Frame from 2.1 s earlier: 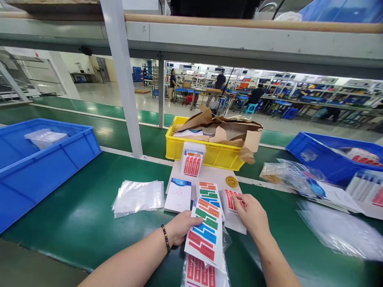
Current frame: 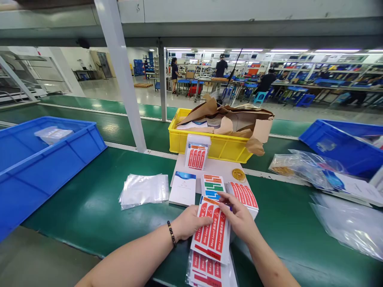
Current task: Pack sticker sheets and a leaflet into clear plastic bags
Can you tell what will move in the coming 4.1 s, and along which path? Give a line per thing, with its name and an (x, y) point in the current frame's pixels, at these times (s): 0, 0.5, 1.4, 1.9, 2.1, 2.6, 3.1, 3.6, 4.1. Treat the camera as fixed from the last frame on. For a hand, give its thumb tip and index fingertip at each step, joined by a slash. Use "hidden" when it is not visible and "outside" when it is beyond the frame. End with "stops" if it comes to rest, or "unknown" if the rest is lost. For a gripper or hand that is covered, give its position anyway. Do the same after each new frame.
multicolored sticker sheet with leaflet: (210, 236) (239, 190) (213, 219) hidden hidden hidden hidden hidden hidden
red sticker sheet: (212, 228) (240, 188) (214, 215) (206, 239) (206, 239) (205, 243) (201, 247) stops
clear plastic bag: (214, 263) (209, 264) (206, 256) (208, 246) (207, 246) (207, 249) (207, 252) stops
left hand: (214, 220)/(218, 217) (204, 246)/(205, 248) (209, 215)/(210, 216) (209, 209)/(206, 206) (207, 208)/(206, 210) (208, 210)/(207, 213) (204, 205)/(206, 199) (195, 194)/(200, 195) (194, 193)/(199, 193)
right hand: (220, 204)/(215, 197) (254, 187)/(256, 186) (224, 202)/(222, 194) (219, 212)/(212, 206) (217, 211)/(214, 208) (213, 210)/(215, 216) (215, 209)/(212, 205) (192, 265)/(187, 223) (208, 209)/(203, 202)

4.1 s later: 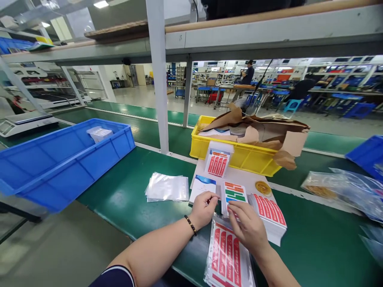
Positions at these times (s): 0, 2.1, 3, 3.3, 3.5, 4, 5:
clear plastic bag: (168, 187) (218, 234) (231, 238) (226, 243) (225, 243) (225, 250) (235, 256)
white and blue leaflet: (202, 189) (202, 189) (202, 189) (202, 189) (202, 189) (209, 186) (230, 227)
multicolored sticker sheet: (236, 197) (236, 197) (236, 197) (236, 197) (236, 197) (236, 197) (242, 192)
left hand: (217, 198)/(222, 200) (228, 218)/(226, 224) (225, 222)/(223, 222) (230, 242)/(231, 244) (232, 252)/(231, 254) (228, 219)/(238, 239) (224, 205)/(233, 213)
right hand: (230, 216)/(226, 209) (229, 217)/(231, 225) (242, 228)/(247, 239) (228, 202)/(224, 197) (211, 203)/(208, 190) (223, 197)/(217, 193) (261, 187)/(260, 191)

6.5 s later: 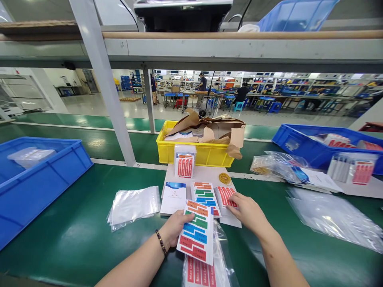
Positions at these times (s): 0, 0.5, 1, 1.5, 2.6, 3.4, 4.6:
clear plastic bag: (209, 263) (211, 264) (204, 255) (199, 256) (197, 258) (196, 249) (200, 254)
multicolored sticker sheet: (196, 231) (196, 231) (189, 225) (187, 232) hidden hidden hidden
red sticker sheet: (227, 197) (228, 196) (199, 207) (191, 217) (208, 207) (196, 243) (199, 256)
left hand: (196, 215)/(202, 214) (197, 215)/(202, 214) (186, 200)/(196, 205) (194, 210)/(197, 208) (199, 223)/(199, 224) (197, 216)/(197, 219) (200, 222)/(197, 224)
right hand: (229, 204)/(230, 205) (232, 202)/(229, 204) (211, 222)/(201, 215) (197, 238)/(191, 238) (219, 200)/(217, 195) (207, 217)/(205, 220) (202, 220)/(204, 226)

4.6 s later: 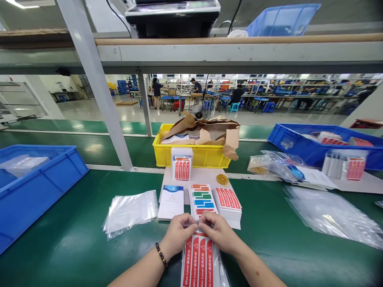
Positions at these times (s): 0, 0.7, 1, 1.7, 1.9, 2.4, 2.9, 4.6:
clear plastic bag: (131, 211) (131, 211) (131, 211) (134, 208) (167, 220) (200, 251) (209, 261) (212, 263)
left hand: (197, 225)/(195, 228) (180, 207)/(185, 204) (179, 206)/(184, 205) (137, 211)/(136, 215) (164, 217)/(163, 224) (197, 214)/(195, 227) (199, 226)/(195, 238) unknown
right hand: (200, 224)/(202, 229) (189, 276)/(183, 234) outside/(180, 242) (201, 217)/(197, 216) (196, 223)/(188, 217) (199, 230)/(191, 214) (199, 237)/(196, 233) (207, 243)/(212, 243)

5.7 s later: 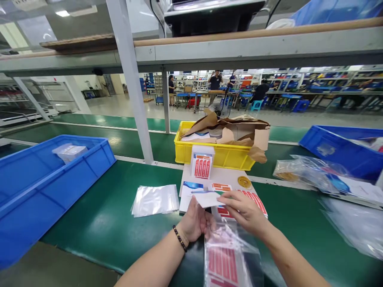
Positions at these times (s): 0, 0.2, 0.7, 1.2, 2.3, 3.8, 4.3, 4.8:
clear plastic bag: (230, 255) (232, 254) (240, 262) (242, 265) (240, 261) (234, 240) (228, 259) (222, 257)
white and blue leaflet: (207, 199) (222, 222) (222, 231) (222, 236) hidden hidden hidden hidden
multicolored sticker sheet: (223, 195) (223, 195) (224, 199) (225, 202) (220, 231) (213, 220) hidden hidden
red sticker sheet: (254, 201) (254, 201) (254, 201) (254, 201) (251, 202) (218, 215) (227, 218) (231, 208)
left hand: (198, 198)/(222, 207) (216, 216)/(223, 210) (222, 223)/(227, 220) (222, 226)/(226, 223) (220, 221)/(224, 220) (217, 209)/(222, 211) (223, 225)/(226, 225) (219, 222)/(221, 223)
right hand: (225, 205)/(215, 202) (235, 209)/(226, 208) (231, 189)/(229, 185) (230, 190)/(227, 184) (248, 208)/(251, 206) (216, 238)/(210, 239) (239, 209)/(234, 204) (242, 204)/(240, 197)

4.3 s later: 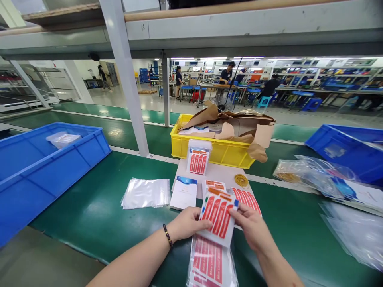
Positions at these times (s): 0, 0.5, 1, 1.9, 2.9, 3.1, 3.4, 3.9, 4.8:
clear plastic bag: (212, 259) (206, 256) (204, 258) (202, 258) (208, 256) (207, 255) (207, 253) (205, 250) (205, 257)
red sticker sheet: (217, 216) (222, 206) (221, 213) (221, 214) (208, 250) (207, 248) (207, 247) (205, 244) (205, 251)
left hand: (211, 224)/(215, 223) (207, 220)/(209, 221) (208, 223)/(210, 225) (209, 221)/(209, 221) (208, 216)/(205, 218) (207, 214)/(203, 218) (208, 213)/(204, 215) (206, 211)/(205, 213) (210, 220)/(210, 222)
right hand: (230, 208)/(226, 202) (234, 203)/(234, 195) (232, 207)/(228, 194) (232, 206)/(232, 194) (218, 219)/(214, 215) (218, 219)/(216, 217) (218, 216)/(220, 224) (216, 218)/(215, 220) (212, 219)/(212, 224)

